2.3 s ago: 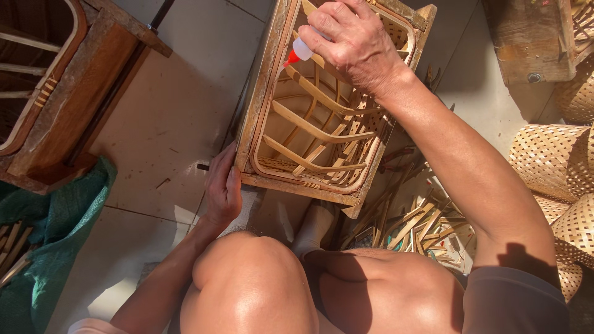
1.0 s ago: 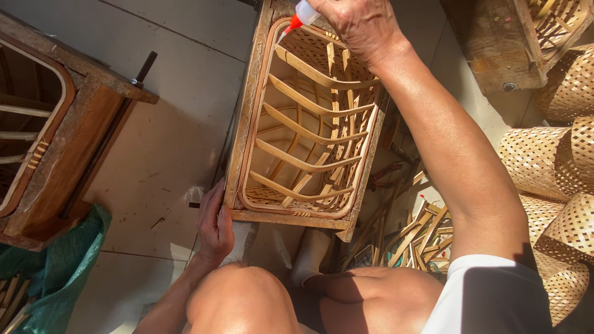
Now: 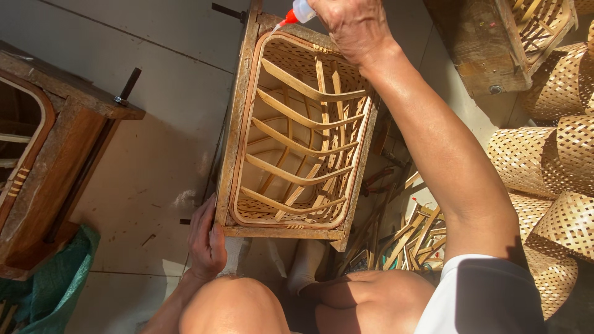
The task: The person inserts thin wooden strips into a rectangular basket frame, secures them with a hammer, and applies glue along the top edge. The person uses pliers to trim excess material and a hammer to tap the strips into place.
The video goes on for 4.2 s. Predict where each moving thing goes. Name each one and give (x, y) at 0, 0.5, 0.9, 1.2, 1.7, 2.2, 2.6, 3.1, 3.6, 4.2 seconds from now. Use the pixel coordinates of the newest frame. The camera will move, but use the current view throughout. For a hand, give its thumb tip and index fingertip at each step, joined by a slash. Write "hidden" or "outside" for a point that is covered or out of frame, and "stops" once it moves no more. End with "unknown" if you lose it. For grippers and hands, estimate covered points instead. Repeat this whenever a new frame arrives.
small white glue bottle with red nozzle: (302, 10) (321, 45) (327, 43) (331, 50) (349, 64) (372, 75) (401, 84) (411, 94) (387, 141) (390, 137)
right hand: (323, 2)/(318, 2) (327, 57)/(330, 40) (337, 50)/(339, 42) (341, 58)/(345, 49) (356, 72)/(361, 67) (378, 84)/(382, 74) (402, 94)/(413, 81) (411, 103)/(421, 96) (397, 141)/(377, 145) (394, 136)/(382, 138)

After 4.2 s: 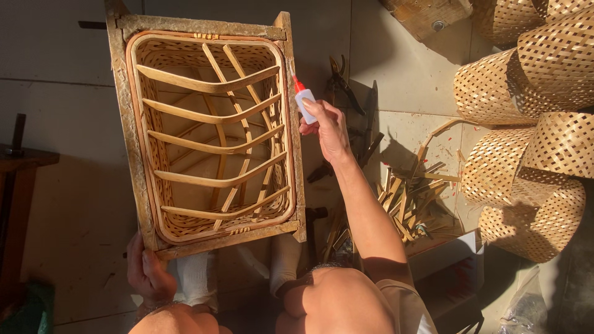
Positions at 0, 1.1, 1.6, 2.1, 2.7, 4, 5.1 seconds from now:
small white glue bottle with red nozzle: (306, 104) (309, 67) (304, 143) (305, 147) (304, 170) (318, 224) (290, 232)
left hand: (145, 252)/(144, 227) (146, 250)/(145, 225) (146, 251)/(144, 226) (145, 251)/(143, 225) (144, 252)/(143, 225) (180, 246)/(150, 213) (183, 247)/(148, 215)
right hand: (308, 101)/(302, 107) (314, 77)/(318, 61) (310, 142)/(302, 150) (311, 146)/(303, 154) (309, 168)/(303, 177) (319, 234)/(323, 212) (298, 240)/(293, 224)

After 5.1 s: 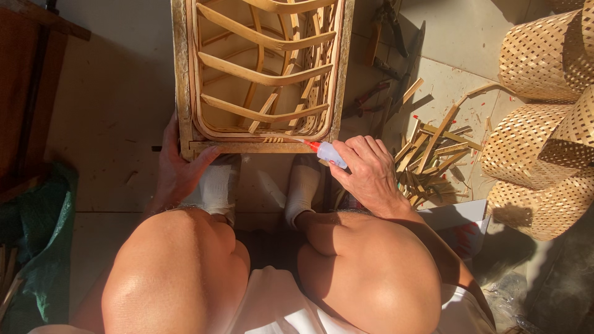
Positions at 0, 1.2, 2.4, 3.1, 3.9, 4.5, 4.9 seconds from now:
small white glue bottle with red nozzle: (329, 153) (294, 149) (243, 103) (195, 79) (201, 29) outside outside
left hand: (217, 148)/(185, 108) (219, 152)/(183, 112) (203, 147)/(178, 118) (202, 144)/(177, 118) (207, 144)/(182, 118) (214, 146)/(186, 119) (215, 145)/(187, 117)
right hand: (334, 164)/(335, 144) (301, 159)/(300, 142) (262, 112)/(241, 87) (206, 66)/(185, 60) (214, 11)/(197, 8) outside outside

